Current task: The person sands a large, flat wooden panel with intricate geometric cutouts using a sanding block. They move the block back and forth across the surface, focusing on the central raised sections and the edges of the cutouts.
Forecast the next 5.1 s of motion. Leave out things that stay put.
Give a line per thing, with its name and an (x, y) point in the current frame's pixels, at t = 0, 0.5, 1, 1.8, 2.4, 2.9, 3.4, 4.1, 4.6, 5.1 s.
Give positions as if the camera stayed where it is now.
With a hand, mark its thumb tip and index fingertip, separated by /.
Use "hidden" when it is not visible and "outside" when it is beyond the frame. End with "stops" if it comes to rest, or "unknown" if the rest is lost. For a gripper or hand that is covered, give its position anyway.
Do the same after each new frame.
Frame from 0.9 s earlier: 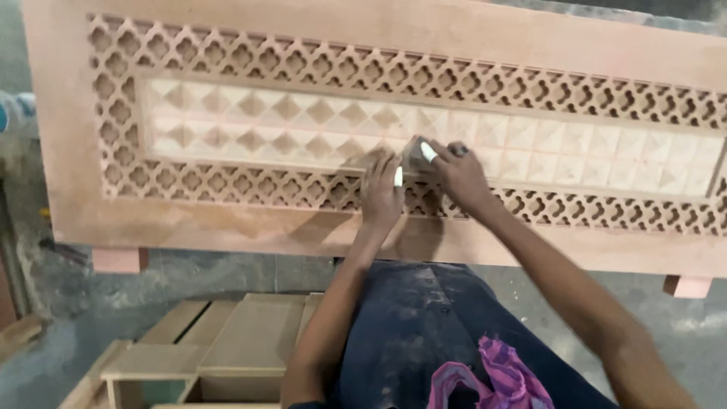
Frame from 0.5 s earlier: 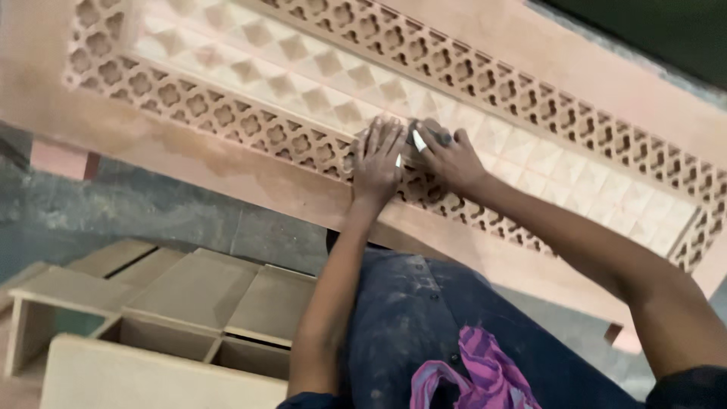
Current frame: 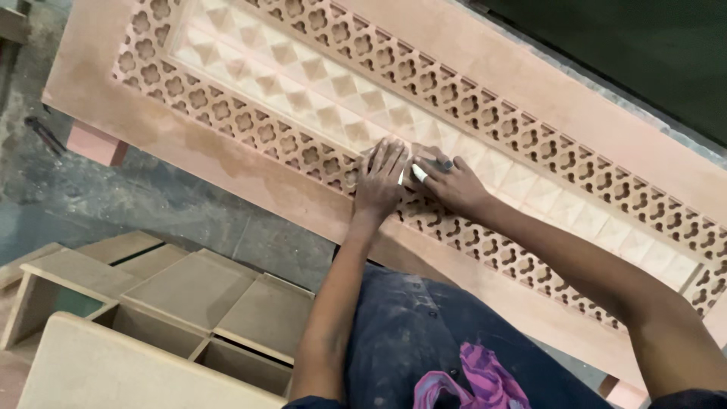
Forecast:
folded gray sandpaper block: (423, 168) (421, 172) (427, 162) (439, 163) (440, 167) (440, 171) (431, 162) (431, 165) (432, 159) (430, 155)
left hand: (398, 172)/(404, 148) (396, 176)/(404, 151) (394, 176)/(404, 148) (399, 177)/(406, 148) (402, 177)/(406, 145) (401, 175)/(407, 144) (401, 173)/(406, 145) (405, 168)/(407, 146) (403, 168)/(407, 142) (408, 158)/(409, 128)
right hand: (432, 189)/(421, 170) (427, 187)/(414, 166) (433, 185)/(435, 173) (447, 173)/(445, 134) (445, 168)/(435, 145) (444, 169)/(433, 151) (425, 184)/(424, 162) (436, 189)/(424, 175) (430, 163)/(448, 151) (438, 156)/(444, 161)

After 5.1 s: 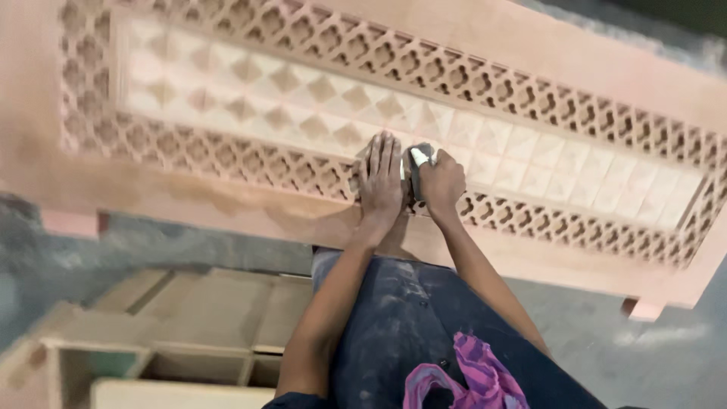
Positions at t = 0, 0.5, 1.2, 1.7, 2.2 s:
folded gray sandpaper block: (418, 166) (412, 162) (409, 164) (412, 148) (402, 187)
left hand: (398, 173)/(395, 145) (395, 156)/(389, 124) (397, 150)/(390, 117) (392, 143)/(393, 114) (391, 152)/(391, 118)
right hand: (426, 166)/(433, 170) (419, 159)/(422, 164) (423, 159)/(425, 153) (420, 160)/(422, 154) (405, 170)/(413, 179)

